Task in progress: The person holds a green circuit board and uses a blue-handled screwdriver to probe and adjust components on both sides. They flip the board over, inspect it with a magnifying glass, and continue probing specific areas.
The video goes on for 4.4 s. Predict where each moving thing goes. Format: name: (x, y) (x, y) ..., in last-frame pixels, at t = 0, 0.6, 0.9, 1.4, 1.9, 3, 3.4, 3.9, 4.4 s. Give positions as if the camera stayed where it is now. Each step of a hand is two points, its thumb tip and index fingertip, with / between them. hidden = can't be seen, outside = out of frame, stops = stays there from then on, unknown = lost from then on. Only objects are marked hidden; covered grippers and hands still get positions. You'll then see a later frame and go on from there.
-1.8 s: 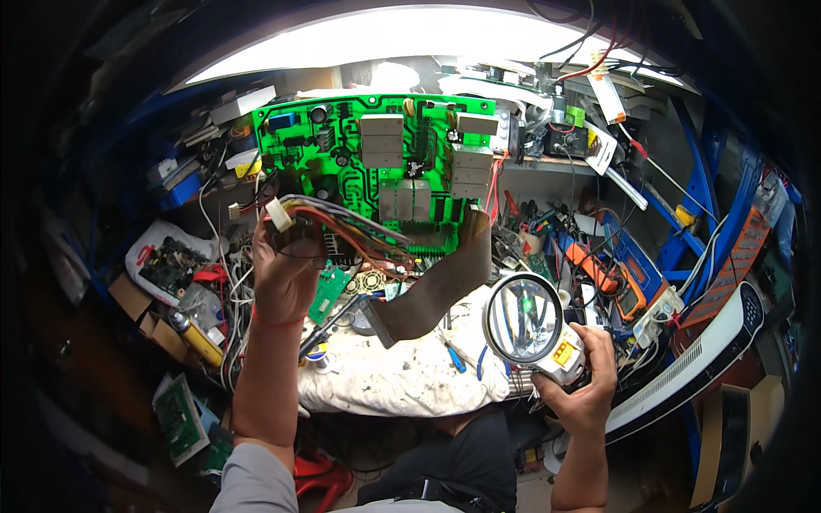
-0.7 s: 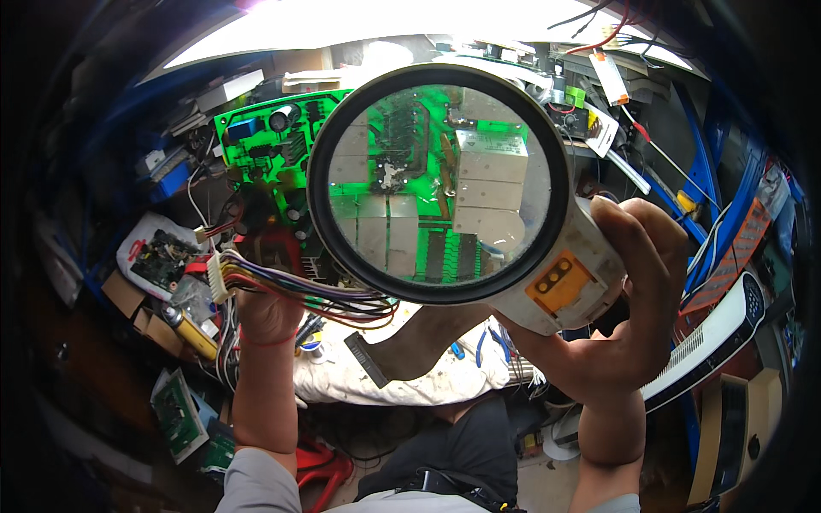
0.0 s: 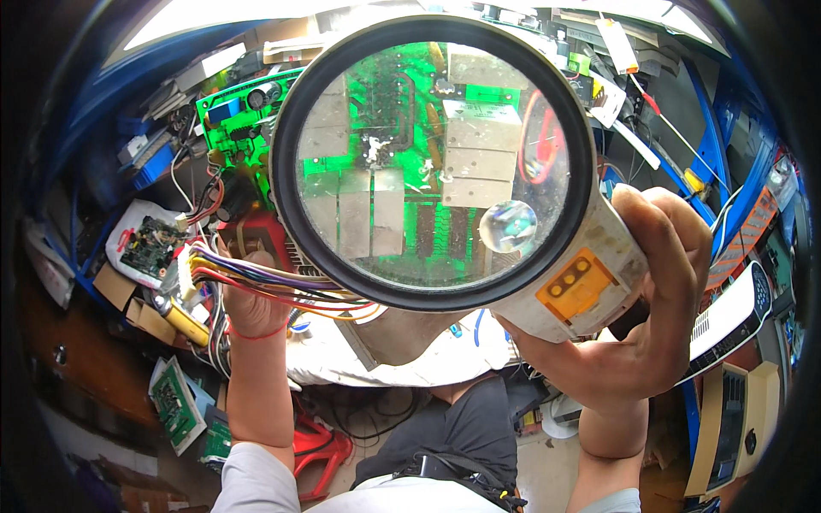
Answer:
green circuit board with ribbon cable: (353, 173) (348, 183) (344, 184) (344, 191) (345, 200) (353, 249) (348, 269) (293, 295) (375, 354)
white handheld magnifying glass: (455, 186) (442, 202) (436, 213) (426, 219) (423, 225) (420, 257) (413, 327) (409, 333) (535, 257)
left hand: (234, 261)/(223, 201) (253, 267)/(222, 203) (270, 261)/(228, 200) (272, 274)/(239, 208) (268, 287)/(244, 222) (270, 331)/(259, 272) (278, 390)/(271, 337) (291, 406)/(292, 361) (333, 378)/(336, 357)
right hand: (516, 305)/(632, 182) (500, 312)/(612, 195) (496, 322)/(613, 208) (493, 330)/(602, 215) (486, 328)/(595, 221) (481, 356)/(563, 252) (473, 373)/(517, 317) (484, 372)/(512, 325) (533, 286)/(562, 269)

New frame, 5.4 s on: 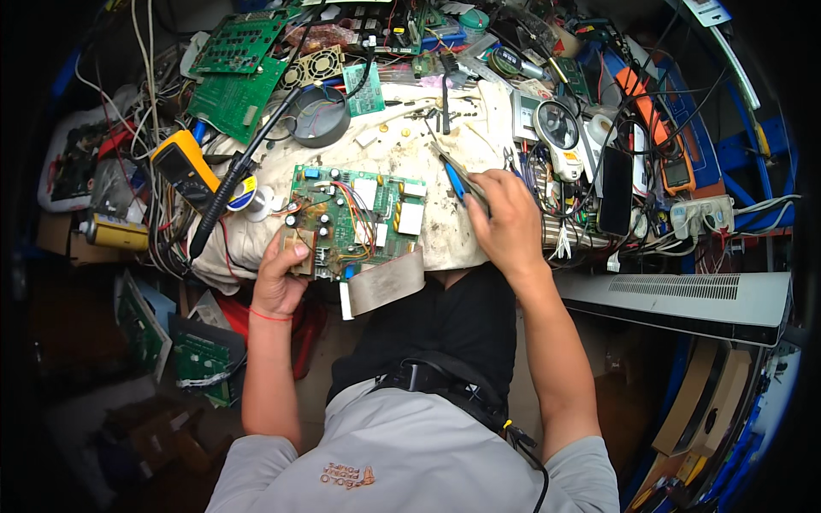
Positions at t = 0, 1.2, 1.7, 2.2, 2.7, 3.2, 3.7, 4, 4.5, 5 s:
green circuit board with ribbon cable: (355, 221) (363, 197) (364, 195) (374, 187) stops
blue-handled screwdriver: (452, 176) (452, 160) (456, 166) (456, 166) (454, 162) (459, 159) (484, 187) (497, 198) (446, 293) (438, 296)
left hand: (301, 247)/(309, 215) (302, 162)/(318, 159) (301, 153)/(323, 154) (311, 139)/(335, 141) (309, 151)/(329, 140) (314, 149)/(341, 140) (321, 153)/(335, 136) stops
right hand: (472, 199)/(478, 175) (454, 194)/(457, 188) (401, 302)/(399, 296) (469, 207)/(473, 197) (475, 188)/(480, 167) (477, 177)/(486, 158) (466, 192)/(482, 178) (467, 196)/(470, 189) (427, 273)/(436, 261) (425, 270)/(427, 254)

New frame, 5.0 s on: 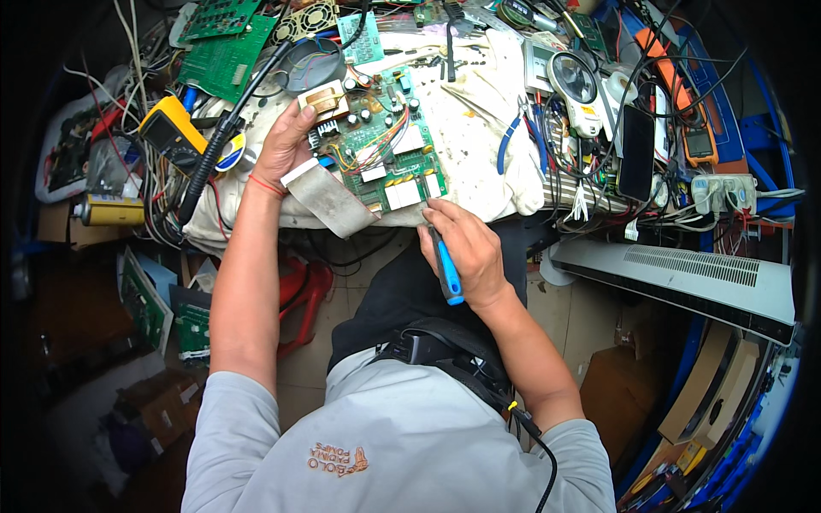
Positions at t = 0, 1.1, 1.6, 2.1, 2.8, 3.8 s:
blue-handled screwdriver: (443, 256) (442, 258) (444, 254) (456, 242) (442, 242) (446, 251)
left hand: (309, 106)/(326, 90) (321, 118)/(324, 89) stops

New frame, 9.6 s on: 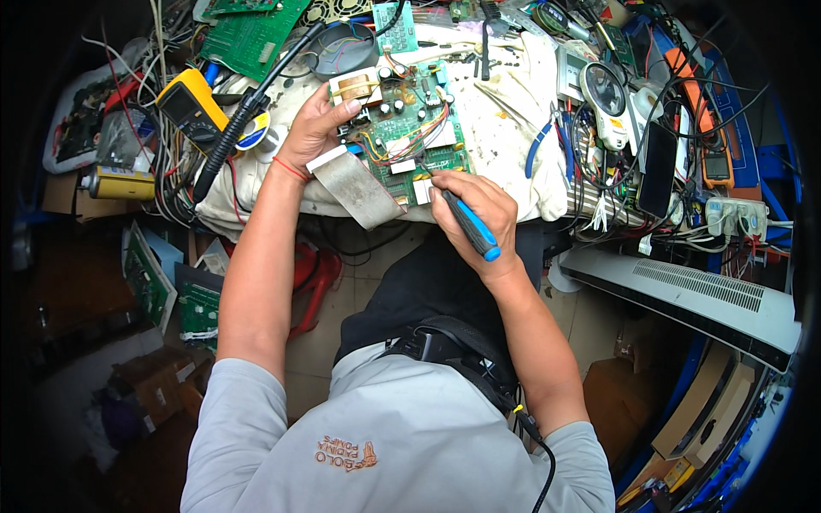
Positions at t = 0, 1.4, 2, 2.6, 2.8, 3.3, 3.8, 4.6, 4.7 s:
blue-handled screwdriver: (463, 217) (469, 201) (467, 212) (472, 210) (468, 212) (475, 211) (467, 209) (461, 210) (467, 215)

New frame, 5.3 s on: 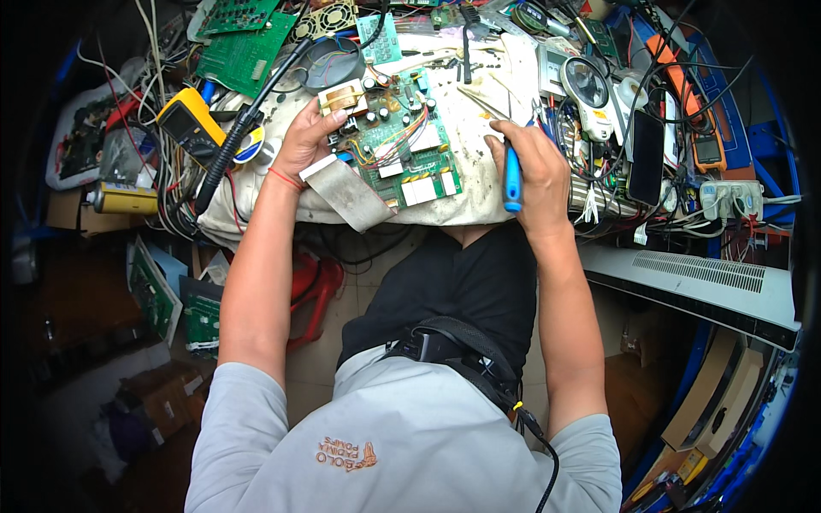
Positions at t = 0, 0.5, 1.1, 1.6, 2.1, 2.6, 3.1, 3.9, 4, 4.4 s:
blue-handled screwdriver: (511, 167) (487, 143) (484, 139) (484, 147) stops
right hand: (495, 145)/(498, 124) (515, 135)/(498, 109) (484, 175)/(483, 158) (480, 175)/(487, 149) (481, 173)/(488, 150) unknown

